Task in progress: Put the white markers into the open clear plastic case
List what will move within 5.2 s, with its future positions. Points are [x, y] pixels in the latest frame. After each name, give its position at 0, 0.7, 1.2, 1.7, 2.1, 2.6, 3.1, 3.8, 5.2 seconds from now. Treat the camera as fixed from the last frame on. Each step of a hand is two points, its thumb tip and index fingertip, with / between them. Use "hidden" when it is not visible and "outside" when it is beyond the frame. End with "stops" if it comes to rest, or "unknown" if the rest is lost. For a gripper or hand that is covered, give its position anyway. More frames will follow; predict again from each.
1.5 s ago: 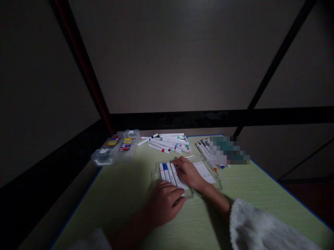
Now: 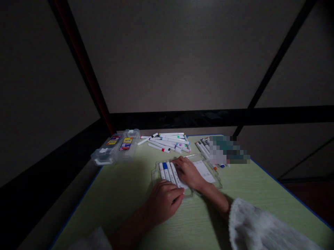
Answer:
left hand: [183, 195]/[186, 194] [183, 196]/[185, 195] [181, 196]/[184, 193] [179, 193]/[181, 186] [177, 192]/[179, 183] [176, 189]/[179, 183] [175, 188]/[180, 182] [175, 188]/[180, 182] [174, 185]/[179, 181]

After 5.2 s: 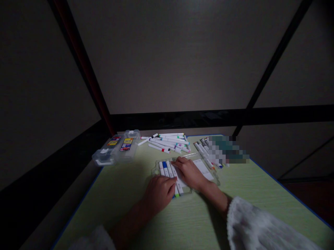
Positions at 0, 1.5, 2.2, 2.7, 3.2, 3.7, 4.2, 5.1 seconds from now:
white marker with purple cap: hidden hidden hidden hidden [166, 154] [164, 156] [160, 159] [157, 159]
left hand: [174, 185]/[178, 180] [160, 160]/[163, 154] [164, 148]/[171, 138] [160, 147]/[167, 141] [158, 150]/[165, 147] [154, 156]/[160, 153] [148, 164]/[154, 161] [145, 163]/[148, 164]
right hand: [179, 170]/[171, 165] [185, 176]/[182, 177] [185, 177]/[182, 177] [186, 178]/[183, 179] [184, 179]/[182, 180] [184, 180]/[181, 180] [183, 181]/[181, 182] [190, 179]/[186, 181]

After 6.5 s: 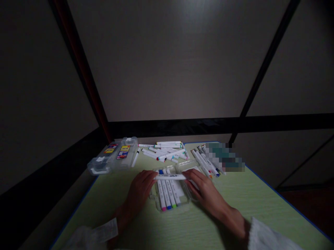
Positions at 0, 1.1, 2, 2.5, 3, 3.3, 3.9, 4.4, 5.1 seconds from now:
white marker with purple cap: [171, 177] [169, 188] [169, 186] [174, 182] [176, 181] stops
left hand: [154, 180]/[159, 175] [157, 179]/[156, 170] [158, 178]/[162, 174] [165, 171]/[167, 164] [168, 167]/[172, 162] [167, 167]/[173, 163] [166, 168]/[173, 165] [166, 168]/[172, 165] [165, 170]/[171, 165]
right hand: [187, 181]/[180, 177] [181, 212]/[174, 203] [177, 218]/[172, 210] [180, 213]/[179, 207] [181, 211]/[181, 205] [181, 211]/[184, 206] [180, 211]/[183, 208] [180, 210]/[183, 209] [182, 204]/[184, 204]

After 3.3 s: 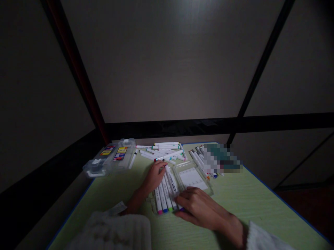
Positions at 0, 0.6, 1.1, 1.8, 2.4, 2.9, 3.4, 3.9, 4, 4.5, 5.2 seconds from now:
white marker with purple cap: [173, 183] [173, 184] [173, 185] [173, 183] [173, 181] [175, 180] [182, 173] [208, 161] [208, 161] [208, 158] [208, 161]
right hand: [176, 214]/[180, 209] [176, 214]/[179, 211] [175, 214]/[179, 212] [178, 208]/[180, 207] [183, 200]/[178, 193] [185, 193]/[183, 189] [192, 185]/[190, 182] [208, 170]/[208, 170] [209, 170]/[209, 169] [211, 171]/[211, 169] [211, 172]/[212, 169]

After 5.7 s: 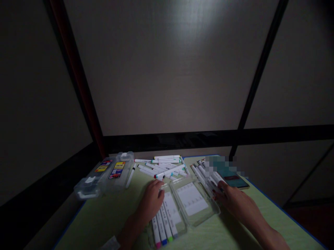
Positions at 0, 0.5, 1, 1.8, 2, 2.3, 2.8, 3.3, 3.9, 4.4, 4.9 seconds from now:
white marker with purple cap: [213, 178] [214, 179] [213, 178] [213, 186] stops
white marker with teal cap: [171, 171] [171, 171] [171, 171] [171, 171] [171, 171] [171, 171] [171, 171] [171, 171] [169, 172] [171, 179] [171, 179]
left hand: [161, 190]/[167, 185] [162, 191]/[167, 186] [162, 190]/[167, 185] [162, 191]/[167, 186] [162, 191]/[167, 185] [162, 192]/[167, 184] [164, 192]/[167, 184] [162, 189]/[165, 181] [160, 186]/[162, 187] [158, 184]/[154, 188] [160, 181]/[159, 183]
right hand: [219, 193]/[219, 188] [219, 193]/[220, 192] [220, 192]/[220, 191] [209, 206]/[199, 203] [206, 210]/[196, 207] [204, 214]/[194, 212] [198, 215]/[193, 217] [196, 217]/[192, 219] [196, 218]/[193, 222] stops

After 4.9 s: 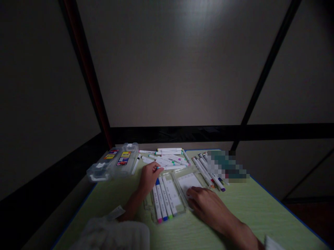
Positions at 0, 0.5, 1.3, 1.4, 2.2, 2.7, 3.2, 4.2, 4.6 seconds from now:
white marker with teal cap: [173, 167] [175, 164] [177, 173] [176, 174] [173, 184] [173, 191] stops
left hand: [163, 168]/[161, 170] [160, 162]/[159, 167] [161, 162]/[159, 170] [161, 162]/[160, 169] [164, 169]/[164, 168] [164, 174]/[166, 171] stops
right hand: [194, 199]/[191, 202] [197, 193]/[191, 189] [196, 184]/[191, 175] [195, 186]/[189, 178] [183, 209]/[175, 200] [179, 219]/[173, 212] [180, 220]/[173, 213] [179, 220]/[172, 210] [180, 218]/[172, 209]

